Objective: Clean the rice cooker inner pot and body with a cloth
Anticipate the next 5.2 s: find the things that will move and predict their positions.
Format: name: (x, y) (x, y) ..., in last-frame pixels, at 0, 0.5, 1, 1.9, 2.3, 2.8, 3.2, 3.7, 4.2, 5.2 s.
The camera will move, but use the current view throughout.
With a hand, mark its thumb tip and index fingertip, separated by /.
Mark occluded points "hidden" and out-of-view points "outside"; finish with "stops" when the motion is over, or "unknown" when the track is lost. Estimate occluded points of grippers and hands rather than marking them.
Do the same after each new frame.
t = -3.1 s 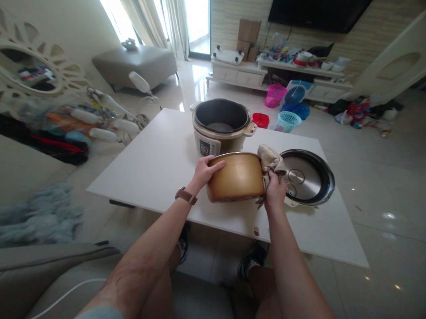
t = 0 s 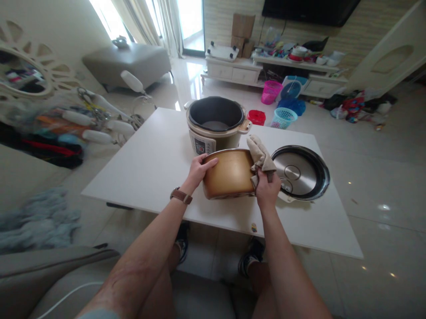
beige cloth: (261, 156) (265, 157) (263, 160) (263, 156) (264, 158) (263, 157) (263, 161) (264, 166) (267, 159) (232, 164)
left hand: (219, 160)/(210, 165) (214, 161)/(211, 163) (210, 157)/(207, 162) (211, 157)/(211, 160) (216, 155)/(209, 162) (217, 155)/(209, 163) (216, 155)/(207, 164) (213, 156)/(203, 170) (207, 151)/(203, 165) unknown

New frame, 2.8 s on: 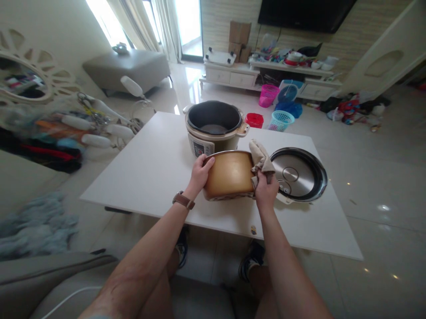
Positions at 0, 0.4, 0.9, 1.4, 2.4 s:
beige cloth: (261, 159) (262, 163) (262, 167) (264, 161) (231, 166)
left hand: (215, 158)/(208, 166) (215, 157)/(206, 167) (212, 158)/(202, 173) (206, 154)/(202, 168) unknown

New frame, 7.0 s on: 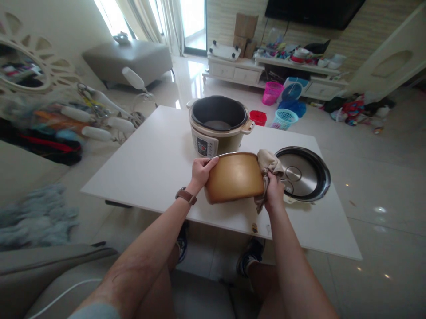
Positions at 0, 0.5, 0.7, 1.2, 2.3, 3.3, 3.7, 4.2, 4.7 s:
gold inner pot: (234, 177) (230, 176) (227, 177) (227, 177) (222, 182) (232, 176) (219, 183) (232, 175) (227, 175)
beige cloth: hidden (264, 162) (256, 159) (259, 159) (243, 162) (266, 163) (240, 162) (267, 162) (262, 165)
left hand: (218, 158)/(205, 171) (222, 156)/(215, 163) (223, 158)/(214, 166) (220, 159)/(206, 168) (217, 158)/(209, 168) (218, 156)/(208, 167) (220, 158)/(210, 166) (217, 158)/(207, 167) (213, 156)/(207, 163)

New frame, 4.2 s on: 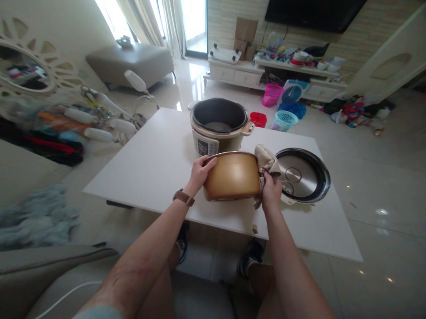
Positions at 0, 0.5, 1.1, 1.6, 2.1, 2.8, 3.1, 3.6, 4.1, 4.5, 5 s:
gold inner pot: (232, 176) (227, 176) (224, 177) (227, 177) (212, 191) (182, 181) (164, 171) (149, 158) (143, 156) (139, 153) (139, 153)
beige cloth: (267, 163) (261, 166) (250, 162) (263, 171) (258, 176) (264, 184) (262, 184) (261, 185) (258, 185) (258, 184) (264, 184)
left hand: (217, 159)/(207, 168) (213, 157)/(207, 164) (216, 159)/(207, 164) (213, 161)/(204, 167) (200, 185)/(186, 187) (176, 195)/(164, 200) (160, 184)/(151, 190) (149, 172)/(143, 175) (158, 163)/(151, 160) (211, 137)/(212, 130) (224, 130)/(221, 136)
right hand: (264, 171)/(263, 169) (261, 172)/(258, 171) (251, 178)/(253, 167) (264, 175)/(260, 172) (265, 174)/(260, 171) (274, 181)/(268, 176) (274, 181)/(268, 177) (272, 182)/(267, 178) (270, 181)/(264, 177) (271, 180)/(266, 177) (276, 180)/(270, 175)

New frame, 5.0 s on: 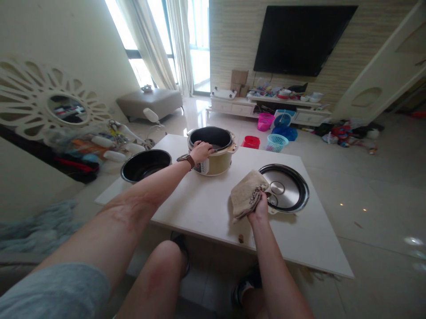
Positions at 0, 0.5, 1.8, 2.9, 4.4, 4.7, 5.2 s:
beige cloth: (248, 194) (251, 193) (252, 193) (279, 186) (198, 174) (194, 167) (202, 170)
rice cooker body: (212, 151) (211, 151) (208, 174) (194, 172) (202, 177) stops
left hand: (214, 150)/(212, 154) (214, 150)/(213, 154) (221, 183)/(220, 187) (177, 182)/(177, 180) (175, 165)/(179, 166) stops
right hand: (258, 190)/(253, 186) (261, 189)/(255, 185) (261, 189)/(257, 185) (286, 190)/(286, 185) (198, 173)/(199, 176) (190, 166)/(189, 168) (204, 166)/(202, 170)

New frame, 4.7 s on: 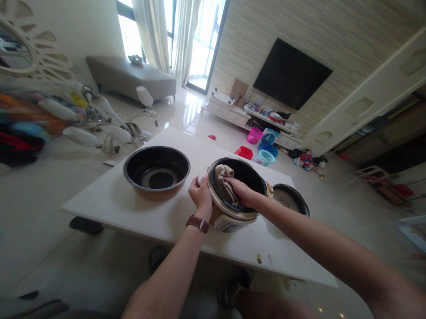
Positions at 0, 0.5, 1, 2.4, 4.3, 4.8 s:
beige cloth: (225, 180) (233, 185) (222, 173) (238, 195) (232, 165) (240, 175)
right hand: (222, 178)/(217, 180) (237, 182)/(233, 184) (214, 174)/(211, 177) (251, 203)/(251, 202) (219, 165)/(217, 164) (247, 161)/(243, 161)

